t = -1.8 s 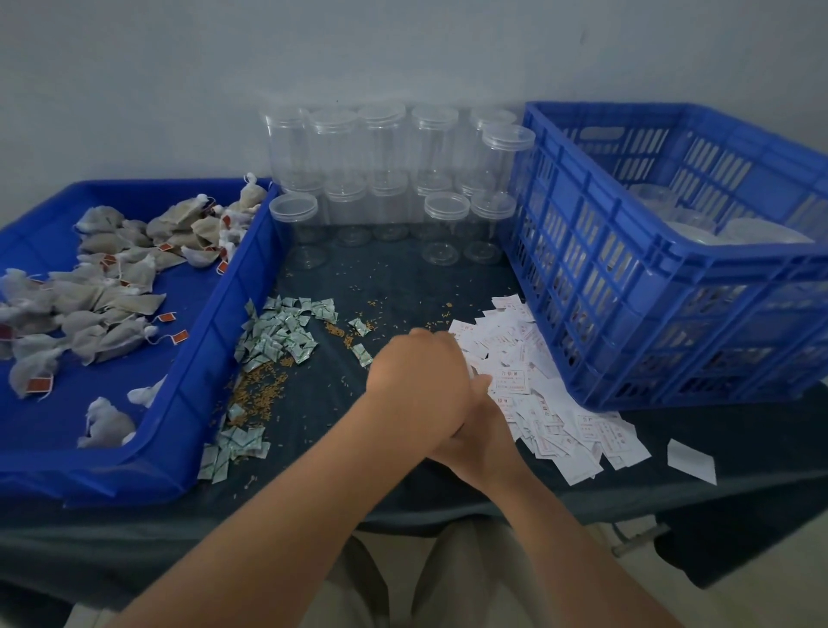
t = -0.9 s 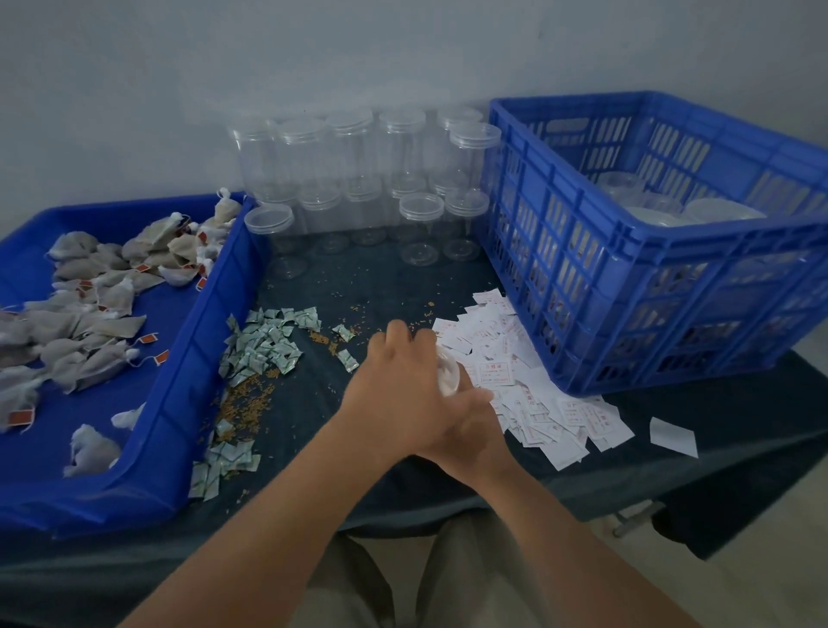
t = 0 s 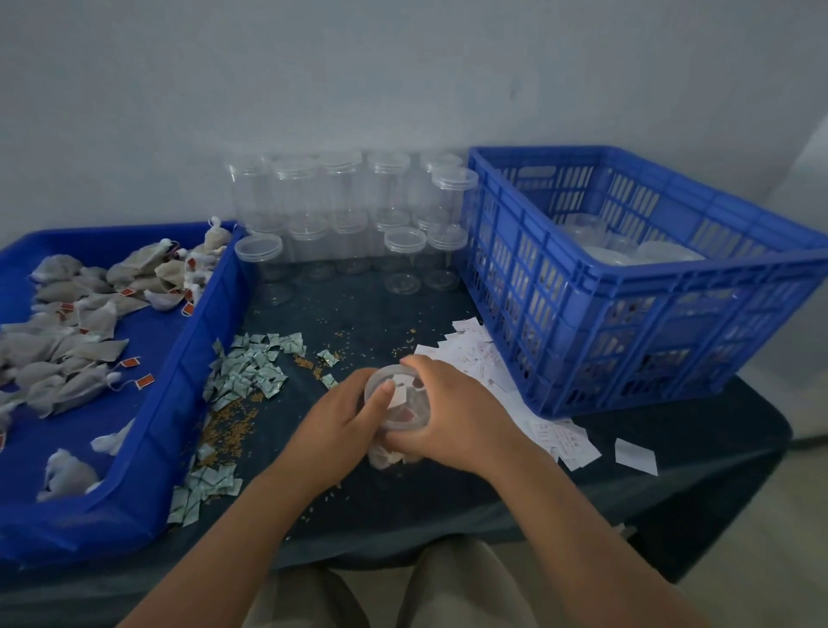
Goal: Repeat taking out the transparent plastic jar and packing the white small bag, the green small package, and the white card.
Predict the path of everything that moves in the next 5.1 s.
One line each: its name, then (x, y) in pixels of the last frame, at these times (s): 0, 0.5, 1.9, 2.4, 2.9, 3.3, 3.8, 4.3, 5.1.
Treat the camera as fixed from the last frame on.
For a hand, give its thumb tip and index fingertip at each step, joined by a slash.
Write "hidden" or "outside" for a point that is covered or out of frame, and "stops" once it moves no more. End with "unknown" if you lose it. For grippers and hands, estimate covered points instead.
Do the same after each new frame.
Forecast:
clear plastic jar: (392, 434) (611, 164) hidden hidden hidden hidden hidden hidden hidden
clear round jar lid: (396, 396) (655, 132) hidden hidden hidden hidden hidden hidden hidden
clear plastic jar: (268, 277) (268, 277) (268, 277) (268, 277) (276, 284) (299, 285) (363, 410) stops
clear round jar lid: (259, 247) (259, 247) (259, 247) (259, 247) (267, 242) (292, 243) (357, 379) (344, 382) (329, 379)
left hand: (390, 380)/(398, 386) (555, 177)/(543, 170) (524, 232)/(535, 245) (311, 329)/(306, 343) (293, 260)/(257, 237) (317, 253)/(290, 231) (386, 402)/(382, 355) (374, 374)/(337, 362) (357, 384)/(336, 357)
right hand: (377, 434)/(394, 365) (607, 164)/(674, 97) (548, 162)/(542, 168) (371, 379)/(395, 417) (369, 393)/(385, 430) (361, 390)/(378, 426) (320, 436)/(354, 370) (316, 449)/(345, 399) (317, 438)/(351, 377)

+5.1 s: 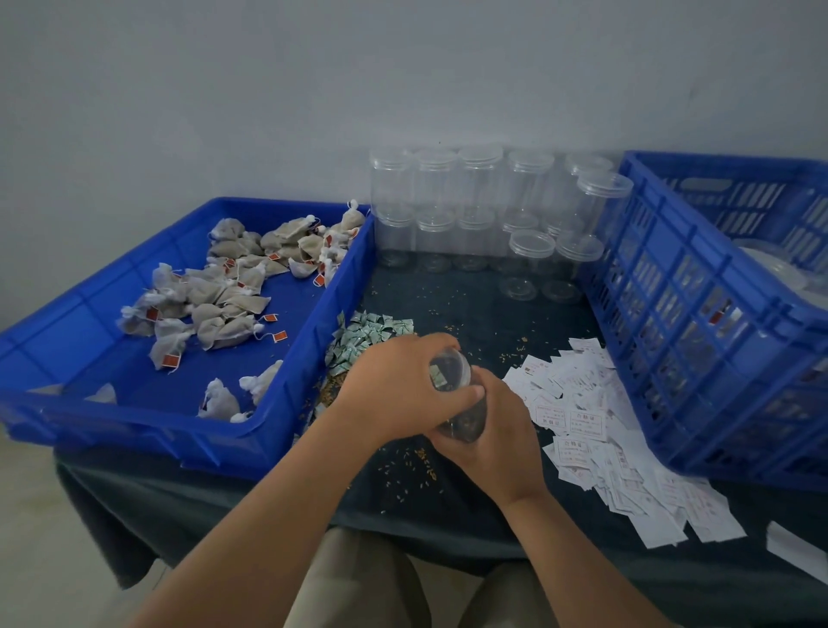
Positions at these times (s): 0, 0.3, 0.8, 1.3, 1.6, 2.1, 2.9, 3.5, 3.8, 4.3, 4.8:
clear plastic jar: (463, 412) (489, 384) (483, 391) (456, 400) stops
clear round jar lid: (448, 372) (401, 365) (427, 406) (416, 406) stops
bunch of small white tea bags: (226, 330) (226, 330) (226, 330) (228, 331) (244, 354) (289, 285) (462, 312) (458, 375) (467, 409) stops
bunch of small white tea bags: (217, 400) (217, 400) (217, 400) (217, 400) (217, 400) (217, 400) (217, 400) (217, 400) (226, 397) (240, 393) (263, 295)
left hand: (478, 383)/(457, 351) (391, 318)/(396, 332) (431, 380)/(409, 330) (260, 312)/(231, 285) (277, 339)/(259, 349) (308, 254)/(287, 283) (471, 274)/(468, 296) (490, 292)/(468, 308) (414, 275)/(428, 292) (263, 382)/(269, 366) (271, 267)/(269, 291)
right hand: (423, 426)/(463, 374) (454, 399)/(515, 364) (450, 414)/(501, 365) (431, 425)/(472, 370) (429, 425)/(471, 365) (432, 422)/(471, 366) (434, 422)/(476, 372) (436, 417)/(480, 370) (437, 419)/(479, 372) (434, 427)/(472, 375) (435, 427)/(473, 375)

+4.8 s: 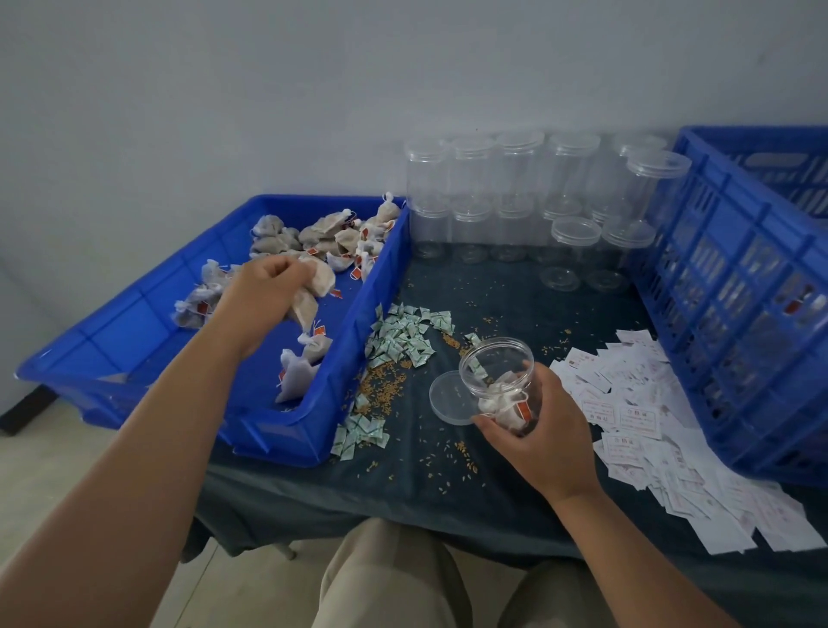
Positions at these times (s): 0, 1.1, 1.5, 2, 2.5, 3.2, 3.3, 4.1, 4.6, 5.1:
clear plastic jar: (501, 388) (504, 387) (499, 389) (502, 388) (511, 384) (568, 408) (583, 415) (632, 401) (603, 406) (613, 402)
bunch of small white tea bags: (308, 287) (511, 377) (506, 379) hidden hidden hidden hidden hidden hidden hidden
small white tea bag: (294, 375) (297, 376) (302, 305) (503, 378) (514, 372) (584, 397) (598, 406) (647, 391) (616, 398) (629, 395)
white card with red print: hidden hidden hidden hidden hidden hidden hidden (567, 378) (563, 326) (554, 383)
left hand: (314, 260)/(312, 284) (308, 357)/(312, 340) (313, 309)/(299, 320) (457, 277)/(466, 284) (416, 352)/(410, 359) (566, 400)/(542, 352) (585, 382)/(554, 357) (564, 385)/(553, 389) (557, 324)/(541, 346) (565, 362)/(532, 386)
right hand: (478, 420)/(517, 368) (478, 418)/(519, 367) (476, 419)/(516, 370) (478, 420)/(520, 368) (486, 411)/(528, 367) (541, 434)/(586, 379) (550, 438)/(600, 386) (597, 403)/(644, 395) (571, 415)/(622, 393) (576, 413)/(632, 396)

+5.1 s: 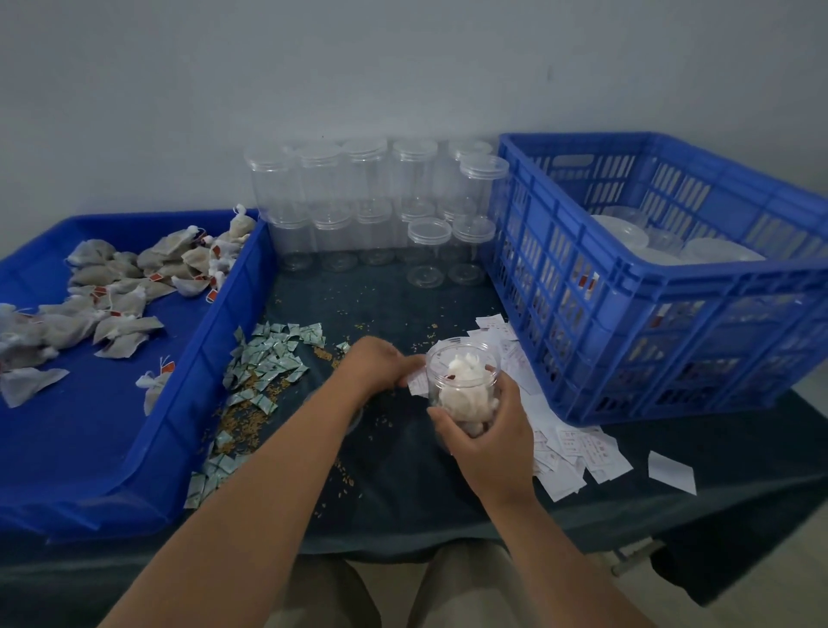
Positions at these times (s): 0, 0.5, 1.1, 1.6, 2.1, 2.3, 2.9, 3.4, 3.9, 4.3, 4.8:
clear plastic jar: (463, 388) (452, 400) (445, 397) (439, 401) (429, 412) (432, 421) (447, 451) (427, 433) (429, 439) (439, 425) (450, 408)
clear round jar lid: (353, 417) (346, 414) (339, 412) (319, 430) (374, 361) (412, 387) (424, 388) (434, 389) (442, 403) (445, 398) (448, 392)
small white tea bag: (464, 382) (452, 407) (445, 408) (439, 414) (430, 426) hidden hidden hidden hidden hidden hidden
white card with red print: (419, 379) (450, 377) (455, 380) (447, 384) (435, 396) (430, 390) hidden hidden hidden hidden hidden
left hand: (427, 357)/(399, 386) (465, 368)/(449, 361) (358, 415)/(316, 380) (332, 440)/(283, 401) (390, 378)/(372, 369) (443, 417)/(404, 391) (477, 388)/(462, 364) (481, 390)/(473, 357) (457, 418)/(465, 382) (470, 392)/(456, 386) (478, 395)/(444, 344)
right hand: (431, 406)/(481, 379) (421, 419)/(471, 374) (415, 426)/(463, 376) (409, 432)/(458, 378) (403, 442)/(441, 387) (399, 448)/(435, 393) (407, 447)/(429, 405) (397, 454)/(426, 395) (394, 458)/(425, 398) (405, 445)/(418, 396) (402, 443)/(425, 395)

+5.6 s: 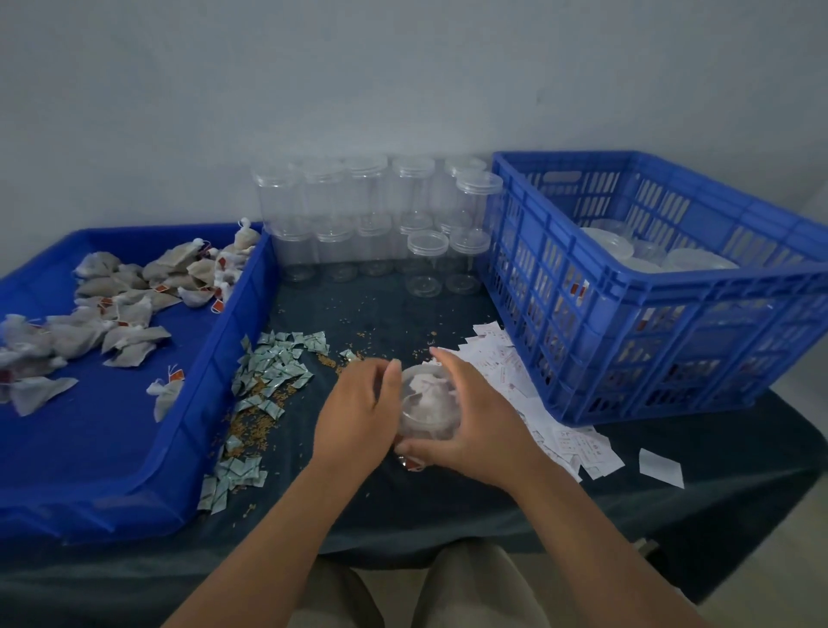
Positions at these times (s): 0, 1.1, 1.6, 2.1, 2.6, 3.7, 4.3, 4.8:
clear plastic jar: (422, 427) (666, 210) (637, 250) (643, 250) (649, 250) stops
clear round jar lid: (426, 400) (681, 170) (642, 220) (650, 224) (658, 228) stops
clear plastic jar: (475, 212) (475, 212) (475, 212) (475, 212) (475, 212) (477, 206) (400, 379) (411, 427)
clear round jar lid: (479, 183) (479, 183) (479, 183) (479, 183) (479, 183) (479, 175) (379, 334) (405, 393)
left hand: (394, 362)/(397, 385) (624, 253)/(634, 278) (624, 254)/(637, 278) (591, 224)/(613, 232) (412, 352)/(414, 357) (496, 194)/(458, 150) (415, 347)/(377, 309) (433, 424)/(418, 362)
right hand: (397, 448)/(431, 349) (643, 208)/(694, 164) (614, 210)/(654, 212) (590, 161)/(605, 143) (409, 402)/(430, 433) (410, 397)/(425, 431) (379, 432)/(429, 363) (371, 454)/(396, 381)

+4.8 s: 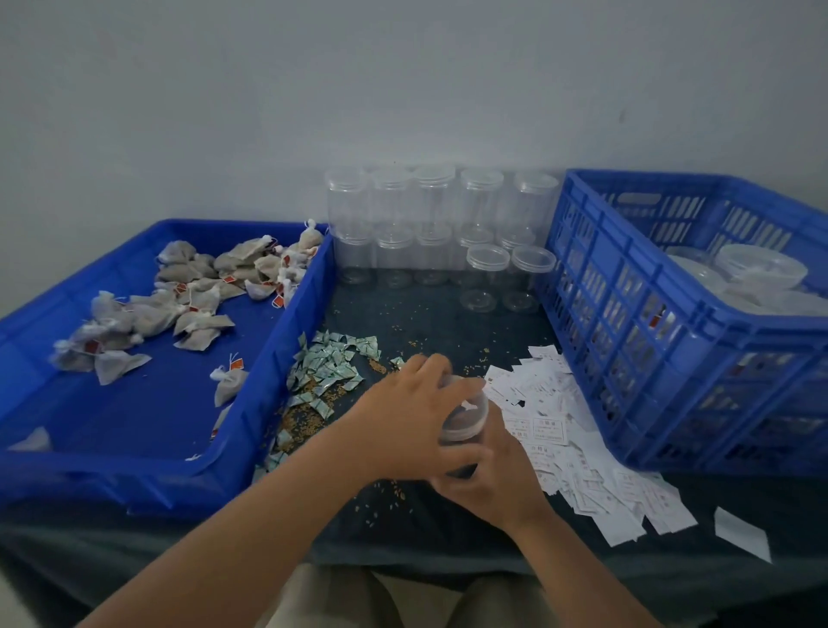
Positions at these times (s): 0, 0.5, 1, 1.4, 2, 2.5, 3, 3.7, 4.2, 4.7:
clear plastic jar: (463, 448) (460, 448) (457, 448) (486, 405) (457, 424) (454, 421) (456, 418) stops
clear round jar lid: (462, 412) (454, 404) (445, 416) (404, 412) (399, 435) stops
bunch of small white tea bags: (229, 382) (229, 382) (229, 382) (229, 382) (229, 382) (233, 390) (223, 406) (230, 383) (270, 295) (462, 363)
left hand: (491, 448)/(477, 380) (493, 413)/(447, 378) (453, 448)/(477, 385) (388, 389)/(405, 377) (356, 319)/(359, 311) (249, 384)/(249, 366) (241, 390)/(251, 386) (250, 366)/(241, 383) (287, 282)/(289, 283) (466, 351)/(472, 350)
right hand: (420, 469)/(452, 397) (416, 465)/(449, 406) (421, 456)/(461, 397) (448, 437)/(513, 383) (425, 464)/(475, 390) (419, 462)/(472, 388) (424, 463)/(476, 389) (426, 457)/(476, 385) (429, 455)/(480, 388) (429, 450)/(478, 399)

